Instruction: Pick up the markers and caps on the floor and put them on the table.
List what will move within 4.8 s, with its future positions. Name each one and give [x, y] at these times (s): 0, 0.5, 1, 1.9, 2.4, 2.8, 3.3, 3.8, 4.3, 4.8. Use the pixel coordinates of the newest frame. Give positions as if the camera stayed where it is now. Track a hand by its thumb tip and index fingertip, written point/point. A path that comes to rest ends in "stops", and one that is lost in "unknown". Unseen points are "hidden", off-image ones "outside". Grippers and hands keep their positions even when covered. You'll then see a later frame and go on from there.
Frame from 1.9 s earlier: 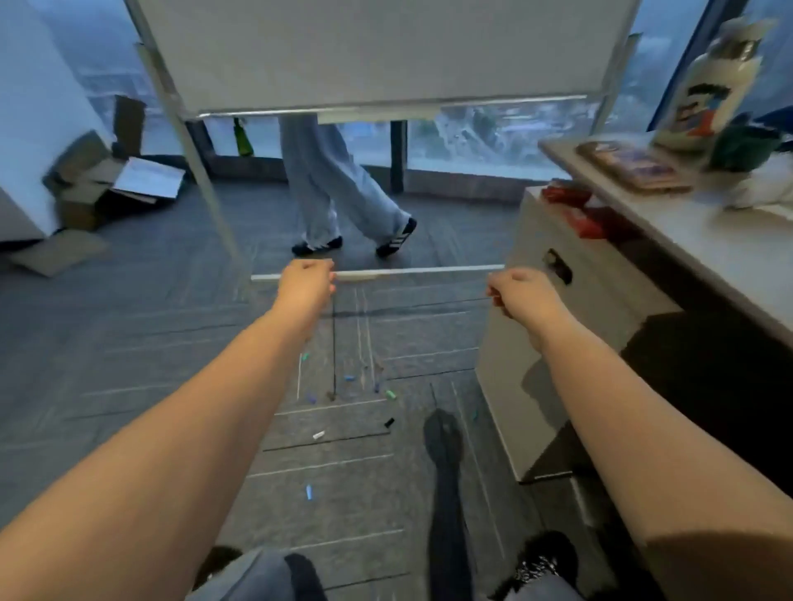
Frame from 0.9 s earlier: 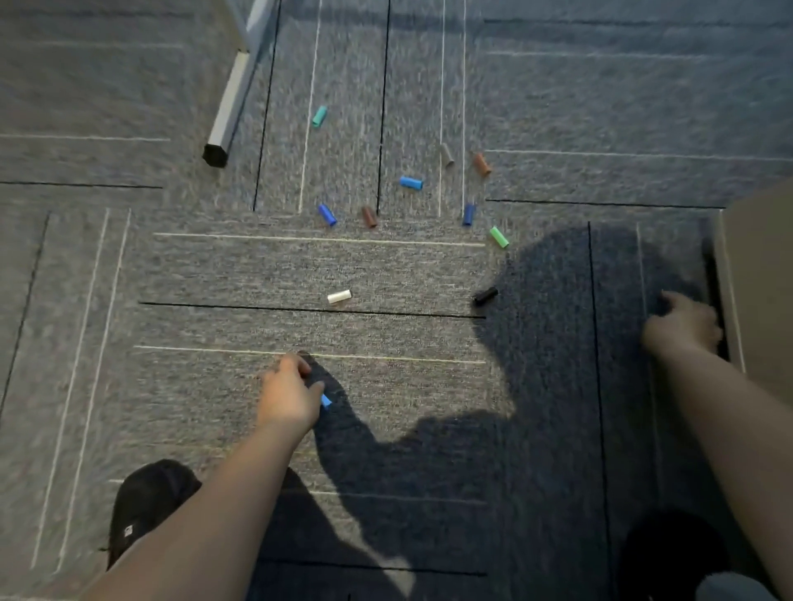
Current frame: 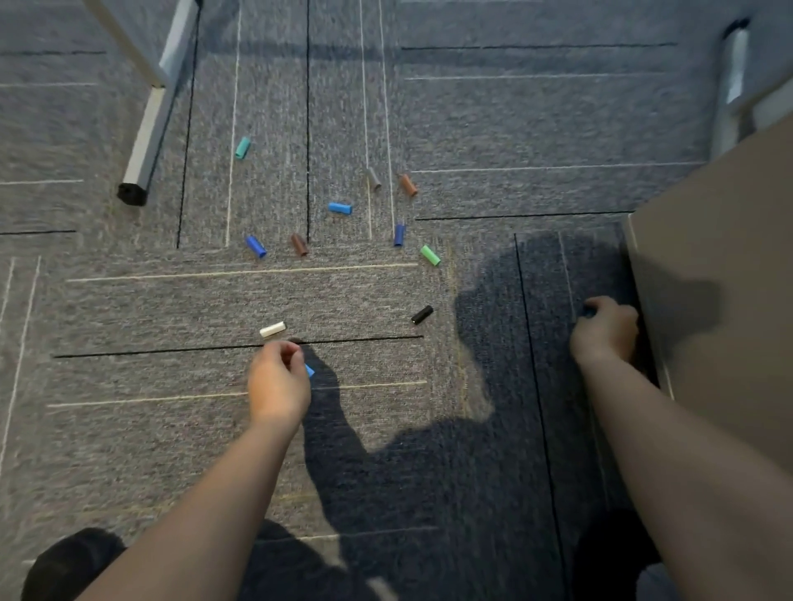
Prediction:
royal blue marker cap: [255, 245] [255, 245] [255, 245] [255, 245] [255, 245] [256, 238] [286, 235] [298, 222] [301, 188] hidden
left hand: [294, 348]/[295, 347] [340, 330]/[328, 318] [357, 308]/[339, 291] [266, 286]/[264, 289] [241, 272]/[239, 257] [263, 241]/[248, 243] [305, 230]/[280, 244] [301, 223]/[284, 228] [310, 186]/[317, 201] [344, 203]/[344, 191]
right hand: [591, 312]/[592, 305] [578, 316]/[580, 310] [510, 285]/[515, 278] [393, 306]/[415, 301] [436, 230]/[429, 251] [416, 226]/[430, 239] [388, 225]/[407, 229] [408, 176]/[420, 184] [395, 168]/[395, 170] [375, 170]/[378, 176]

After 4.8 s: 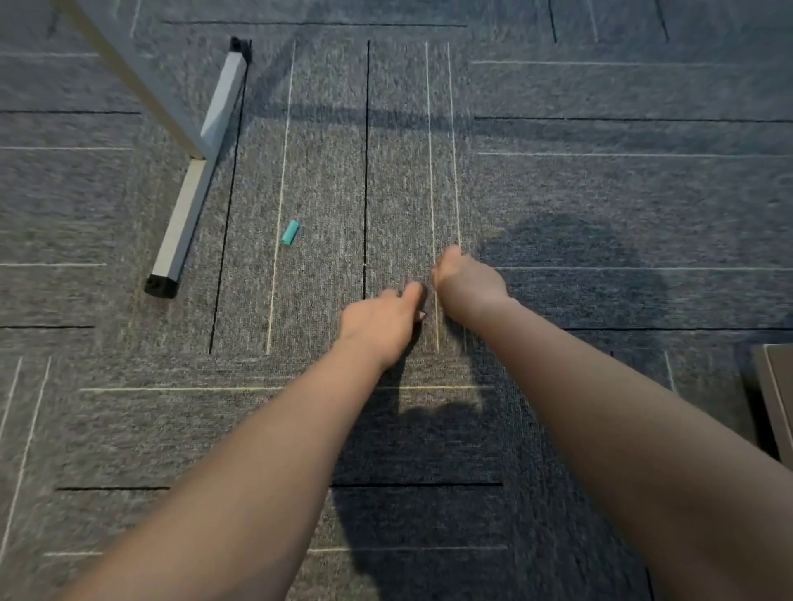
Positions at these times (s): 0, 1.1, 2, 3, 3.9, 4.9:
royal blue marker cap: hidden [310, 230] [449, 459] hidden hidden hidden
left hand: [409, 306]/[408, 289] [288, 236]/[288, 222] [471, 480]/[444, 476] unknown
right hand: [446, 265]/[448, 271] [441, 273]/[444, 264] [791, 455]/[723, 427] unknown

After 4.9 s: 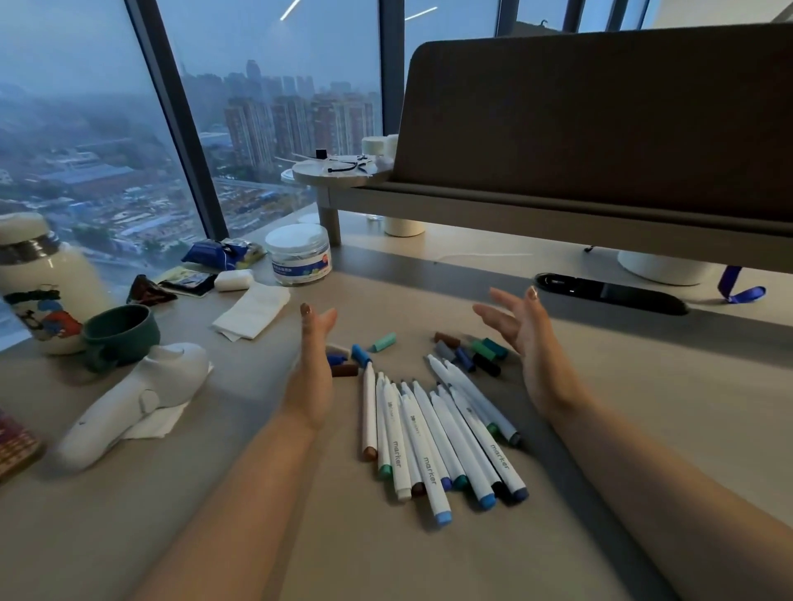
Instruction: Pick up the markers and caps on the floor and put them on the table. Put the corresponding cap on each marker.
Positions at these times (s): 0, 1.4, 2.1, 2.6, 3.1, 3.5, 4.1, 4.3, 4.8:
light blue marker cap: [335, 359] [326, 379] [357, 361] [368, 358] [369, 361] [365, 357] [375, 365] [369, 360] [307, 353]
white marker with light blue end: [425, 456] [425, 456] [418, 445] [412, 418] [444, 366] [442, 373] [436, 377] [429, 375] [367, 363]
left hand: [304, 310]/[337, 302] [335, 374]/[344, 359] [352, 354]/[353, 349] [359, 356]/[364, 346] [355, 350]/[378, 344] [353, 346]/[376, 340] [374, 349]/[391, 348] [378, 347]/[390, 339] [310, 331]/[329, 336]
right hand: [526, 295]/[483, 288] [473, 409]/[477, 413] [393, 473]/[417, 426] [414, 439]/[409, 393] [483, 379]/[466, 372] [477, 382]/[461, 374] [465, 384]/[456, 387] [462, 384]/[453, 377] [483, 384]/[493, 370]

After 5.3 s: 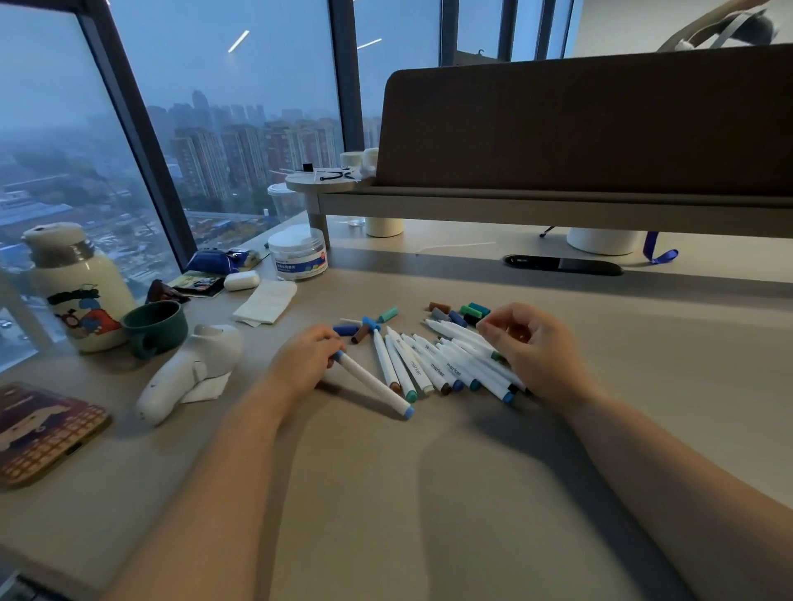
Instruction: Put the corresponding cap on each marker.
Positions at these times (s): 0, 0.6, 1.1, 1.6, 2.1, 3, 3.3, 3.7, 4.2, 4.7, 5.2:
light blue marker cap: [335, 354] [319, 382] stops
bright blue marker cap: [370, 323] [370, 323] [374, 324] [377, 316] [393, 305] [369, 310] [335, 340] [330, 370] [321, 374] stops
white marker with light blue end: [373, 385] [370, 409] stops
white marker with bright blue end: [478, 372] [465, 363] [464, 317] [463, 314] [449, 311] [420, 325] [383, 363] [378, 397] stops
left hand: [334, 338]/[347, 347] [343, 349]/[345, 354] [365, 319]/[380, 306] [376, 312]/[379, 303] [380, 299]/[390, 293] [367, 297]/[382, 305] [338, 324]/[353, 329] [338, 354]/[354, 364] [335, 346]/[343, 347] [339, 324]/[343, 320] [350, 321]/[353, 319]
right hand: [480, 325]/[479, 328] [470, 369]/[483, 368] [471, 329]/[477, 324] [473, 325]/[471, 315] [470, 312]/[461, 316] [434, 342]/[435, 325] [485, 340]/[469, 331] [489, 338]/[476, 331] [401, 381]/[396, 364] [407, 387]/[408, 359] [417, 366]/[427, 361]

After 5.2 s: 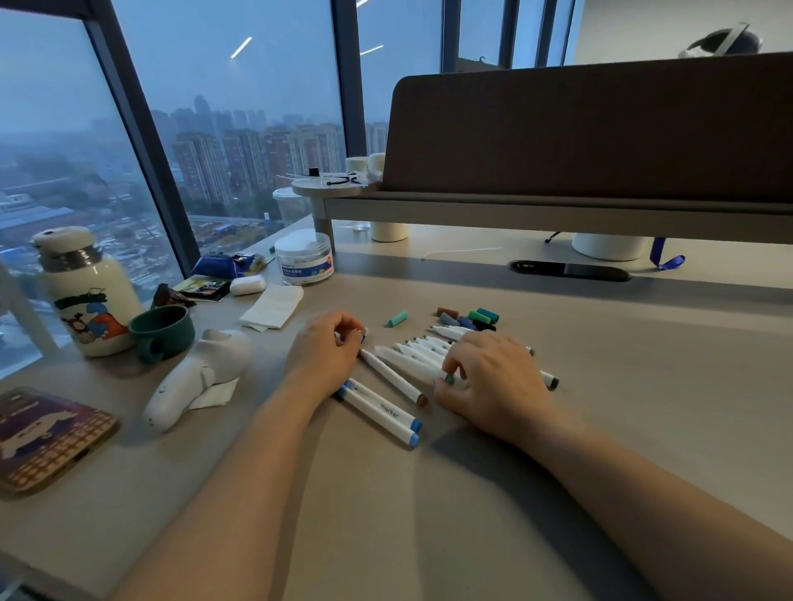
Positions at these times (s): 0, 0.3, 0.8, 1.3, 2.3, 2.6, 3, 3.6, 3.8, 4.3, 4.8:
mint green marker cap: [396, 320] [396, 320] [396, 320] [403, 319] [390, 320] [392, 323] [356, 328] [344, 382] stops
dark brown marker cap: [352, 355] [352, 355] [352, 355] [352, 355] [352, 355] [352, 355] [352, 355] [352, 355] [347, 352] [353, 326] [353, 310]
white marker with mint green end: [414, 364] [411, 341] [441, 321] [460, 306] [455, 315] [445, 320] [402, 347] [396, 402] stops
white marker with light brown end: [393, 377] [393, 377] [393, 377] [393, 377] [393, 377] [393, 377] [393, 377] [393, 377] [393, 377] [386, 377] [433, 313]
left hand: [359, 326]/[362, 325] [355, 325]/[359, 324] [360, 316]/[364, 312] [403, 313]/[392, 313] [385, 321]/[394, 312] [385, 321]/[392, 314] [347, 313]/[364, 313] [339, 335]/[340, 330] [355, 345]/[345, 343] [354, 323]/[353, 321] [338, 298]/[348, 295]
right hand: [428, 373]/[438, 367] [443, 358]/[447, 347] [461, 336]/[471, 334] [486, 317]/[493, 318] [501, 313]/[495, 306] [489, 318]/[487, 318] [432, 367]/[440, 370] [419, 383]/[424, 389] [431, 369]/[430, 372] [412, 382]/[417, 380] [475, 329]/[472, 328]

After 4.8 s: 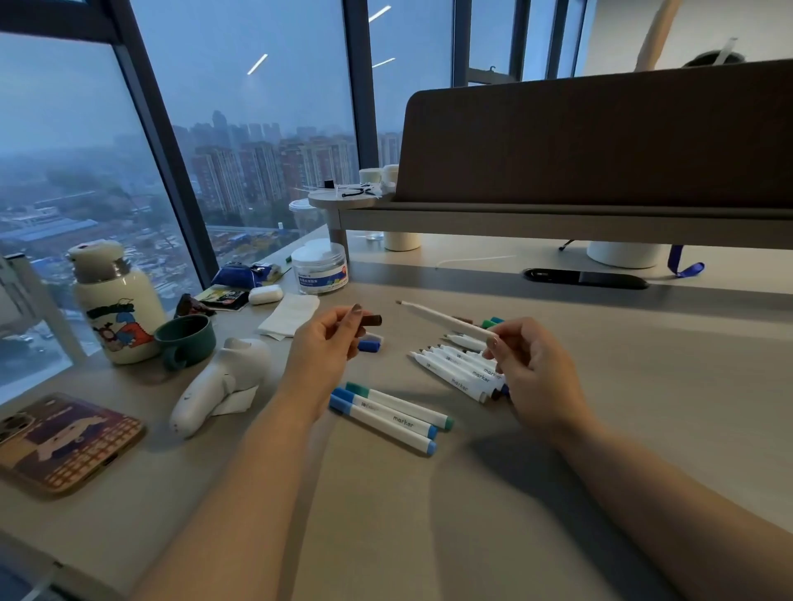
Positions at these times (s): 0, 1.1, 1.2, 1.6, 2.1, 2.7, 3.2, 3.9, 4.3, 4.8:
dark brown marker cap: [370, 320] [393, 334] [393, 329] [395, 321] [364, 337] [390, 373] stops
light brown marker cap: [461, 321] [461, 321] [461, 321] [461, 321] [461, 321] [461, 321] hidden hidden [406, 293] [370, 314]
white marker with light brown end: [449, 322] [440, 333] [445, 329] [456, 320] [433, 363] [489, 306] [526, 280] [520, 279] [488, 287] [445, 326]
left hand: [355, 308]/[364, 305] [382, 326]/[403, 324] [382, 319]/[404, 320] [382, 311]/[400, 314] [356, 324]/[367, 332] [389, 333]/[393, 329] [463, 318]/[470, 317] [455, 322]/[457, 323] [406, 295]/[415, 284] [356, 308]/[359, 303]
right hand: [490, 338]/[487, 337] [468, 343]/[474, 330] [474, 337]/[482, 330] [489, 332]/[495, 319] [451, 370]/[462, 372] [509, 323]/[517, 334] [538, 308]/[546, 310] [534, 308]/[541, 310] [514, 316]/[521, 314] [478, 341]/[476, 333]

